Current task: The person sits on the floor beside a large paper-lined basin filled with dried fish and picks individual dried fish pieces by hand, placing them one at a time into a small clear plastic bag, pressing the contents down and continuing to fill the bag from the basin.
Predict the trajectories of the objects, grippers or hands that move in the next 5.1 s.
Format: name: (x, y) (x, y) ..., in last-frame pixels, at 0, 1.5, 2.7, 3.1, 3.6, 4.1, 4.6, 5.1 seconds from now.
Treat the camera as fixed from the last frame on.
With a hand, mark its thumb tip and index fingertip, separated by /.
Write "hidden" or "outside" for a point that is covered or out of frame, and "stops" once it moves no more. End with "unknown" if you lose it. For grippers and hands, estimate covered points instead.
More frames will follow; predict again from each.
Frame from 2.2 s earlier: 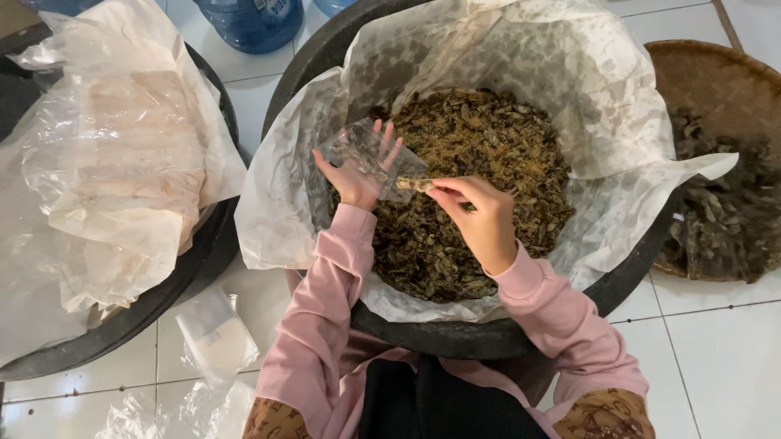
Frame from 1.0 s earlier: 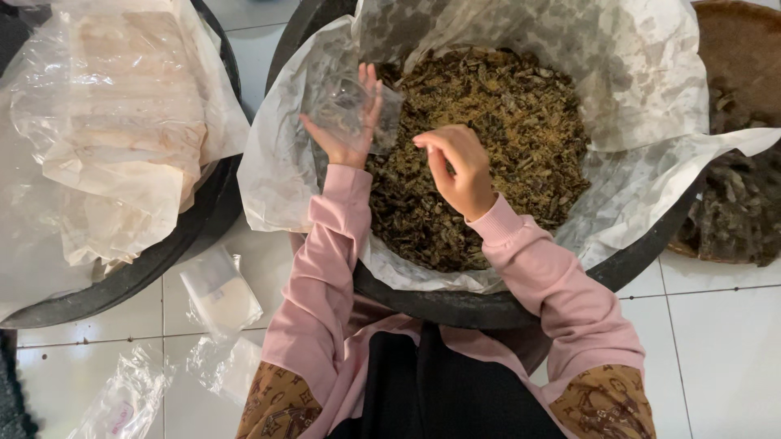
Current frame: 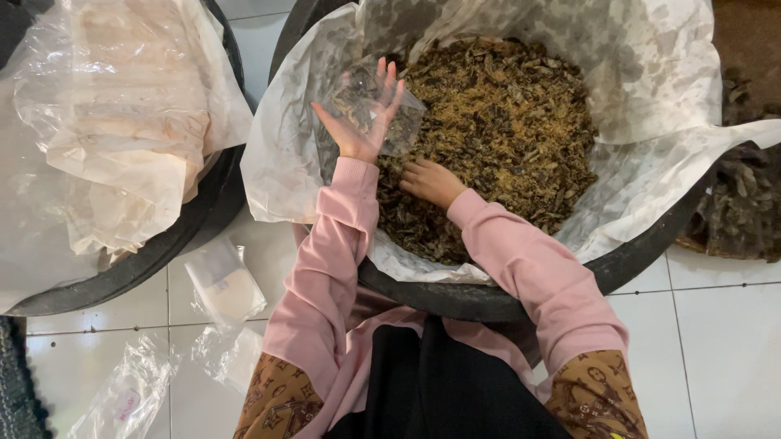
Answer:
small clear plastic bag: (373, 109) (389, 110) (412, 111) (396, 106) (386, 104) (372, 101) (386, 103) (397, 104)
left hand: (311, 101)/(353, 65) (319, 94)/(356, 64) (350, 92)/(404, 70) (331, 91)/(374, 65) (317, 94)/(358, 58) (303, 96)/(341, 53) (314, 90)/(353, 57) (325, 87)/(367, 53)
right hand: (410, 185)/(403, 181) (428, 150)/(433, 128) (437, 129)/(436, 105) (444, 118)/(448, 114) (418, 178)/(418, 172) (378, 193)/(365, 183) (381, 204)/(373, 190) (492, 145)/(497, 131)

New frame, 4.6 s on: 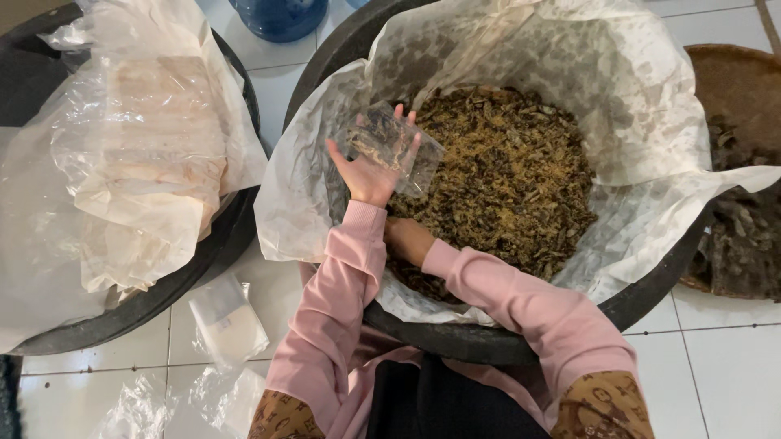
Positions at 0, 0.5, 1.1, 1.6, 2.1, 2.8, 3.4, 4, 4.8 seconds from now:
small clear plastic bag: (393, 148) (403, 149) (405, 148) (406, 150) (410, 155) (412, 158) (376, 145) stops
dried fish piece: hidden (470, 180) (397, 168) hidden hidden hidden hidden hidden hidden
left hand: (325, 137)/(362, 107) (336, 134)/(375, 103) (344, 134)/(379, 103) (348, 134)/(388, 104) (354, 134)/(396, 106) (358, 140)/(407, 116) (314, 142)/(349, 110) stops
right hand: (386, 242)/(379, 229) (495, 189)/(500, 176) (415, 184)/(414, 172) (405, 184)/(410, 173) (405, 183)/(414, 178) (409, 187)/(408, 179) (447, 204)/(448, 204) (420, 201)/(411, 193) (458, 228)/(459, 227)

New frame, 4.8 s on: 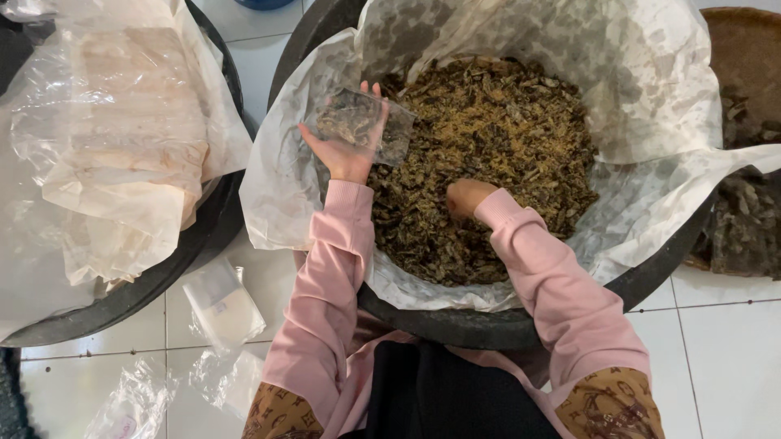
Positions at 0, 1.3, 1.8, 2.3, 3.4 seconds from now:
small clear plastic bag: (364, 126) (413, 135) (399, 130) (389, 126) (371, 120)
left hand: (298, 124)/(338, 86) (354, 112)/(396, 85) (336, 110)/(378, 87) (317, 115)/(357, 85) (297, 116)/(345, 81)
right hand: (454, 209)/(455, 207) (443, 144)/(434, 132) (440, 154)/(425, 148) (448, 167)/(440, 167) (387, 220)/(386, 211)

